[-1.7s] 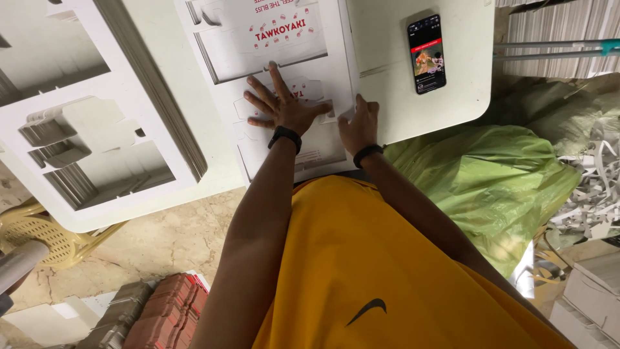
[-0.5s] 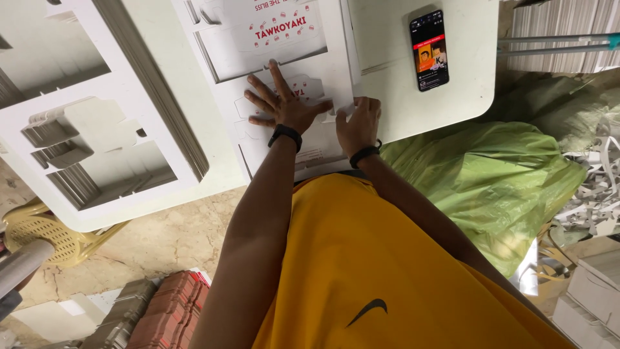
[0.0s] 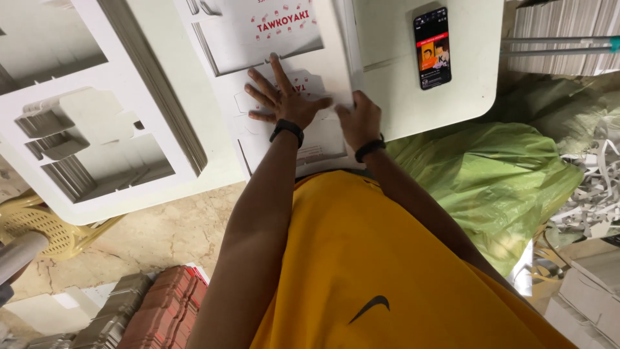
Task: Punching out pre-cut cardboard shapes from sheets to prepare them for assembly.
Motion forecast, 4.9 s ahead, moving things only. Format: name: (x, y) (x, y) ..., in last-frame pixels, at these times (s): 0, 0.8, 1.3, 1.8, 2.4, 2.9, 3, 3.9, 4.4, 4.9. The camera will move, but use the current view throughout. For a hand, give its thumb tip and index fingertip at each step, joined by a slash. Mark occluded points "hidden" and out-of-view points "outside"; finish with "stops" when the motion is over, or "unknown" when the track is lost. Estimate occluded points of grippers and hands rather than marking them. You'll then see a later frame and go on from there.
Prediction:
left hand: (329, 105)/(269, 60) (332, 108)/(270, 61) (333, 105)/(270, 64) (331, 102)/(261, 74) (333, 102)/(263, 72) (335, 103)/(263, 71) (335, 103)/(262, 71) (319, 91)/(260, 72) (324, 123)/(278, 72) (336, 132)/(288, 71)
right hand: (336, 108)/(346, 110) (341, 106)/(351, 110) (343, 109)/(351, 95) (341, 110)/(354, 95) (344, 103)/(359, 92) (340, 102)/(356, 95) (341, 101)/(355, 90) (339, 104)/(350, 103) (346, 112)/(354, 94) (347, 115)/(356, 96)

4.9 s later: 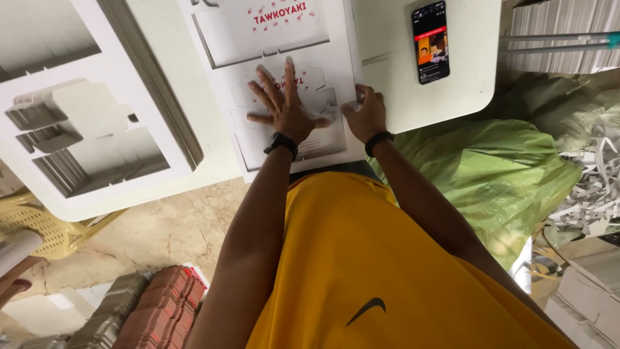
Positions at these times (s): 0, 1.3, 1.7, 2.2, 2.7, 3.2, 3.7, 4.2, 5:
left hand: (335, 126)/(286, 63) (333, 100)/(268, 58) (336, 101)/(265, 61) (336, 99)/(264, 61) (325, 104)/(262, 61) (325, 100)/(261, 61) (329, 99)/(262, 61) (332, 129)/(299, 68) (333, 128)/(311, 73)
right hand: (346, 108)/(355, 89) (340, 97)/(347, 90) (341, 99)/(350, 96) (341, 100)/(351, 96) (330, 106)/(340, 102) (327, 107)/(342, 116) (327, 106)/(348, 120) (340, 84)/(328, 104) (336, 80)/(346, 86)

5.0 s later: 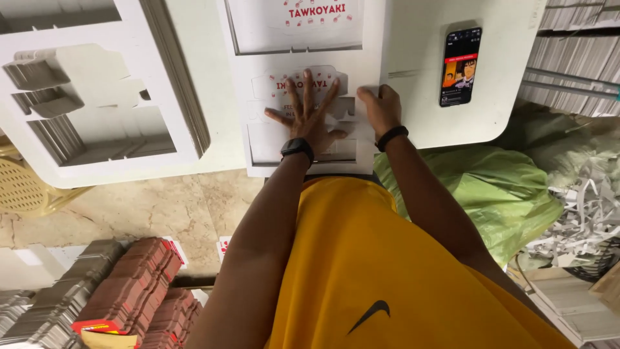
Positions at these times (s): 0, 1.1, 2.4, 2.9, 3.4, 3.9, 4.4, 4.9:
white die-cut cardboard sheet frames: (306, 61) (307, 56) (297, 63) (300, 63) (299, 59) (297, 73) (295, 61) (299, 59)
left hand: (345, 136)/(334, 78) (342, 136)/(336, 79) (250, 78)/(239, 94) (252, 72)/(241, 38) (291, 67)/(278, 56) (282, 98)/(281, 88) (244, 95)/(236, 89) (244, 105)/(237, 99)
right hand: (356, 88)/(364, 94) (367, 65)/(357, 80) (251, 94)/(266, 115) (252, 93)/(264, 112) (271, 84)/(272, 107) (280, 103)/(284, 103) (254, 94)/(266, 117) (257, 101)/(264, 115)

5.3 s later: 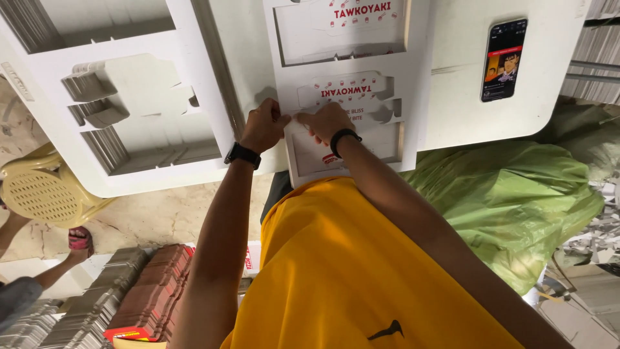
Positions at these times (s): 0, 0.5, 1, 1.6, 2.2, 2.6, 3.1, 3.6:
white die-cut cardboard sheet frames: (344, 66) (342, 68) (347, 65) (355, 67) (358, 64) (368, 64) (394, 64) (488, 25)
left hand: (287, 118)/(280, 117) (288, 118)/(278, 115) (295, 129)/(287, 118) (306, 118)/(293, 114) (313, 86)/(301, 47) (322, 89)/(310, 64) (344, 91)/(344, 55) (387, 91)/(365, 78)
right hand: (292, 119)/(310, 136) (296, 118)/(308, 133) (300, 119)/(309, 134) (309, 121)/(316, 109) (396, 88)/(411, 62) (397, 94)/(408, 50) (424, 87)/(435, 52) (557, 34)/outside

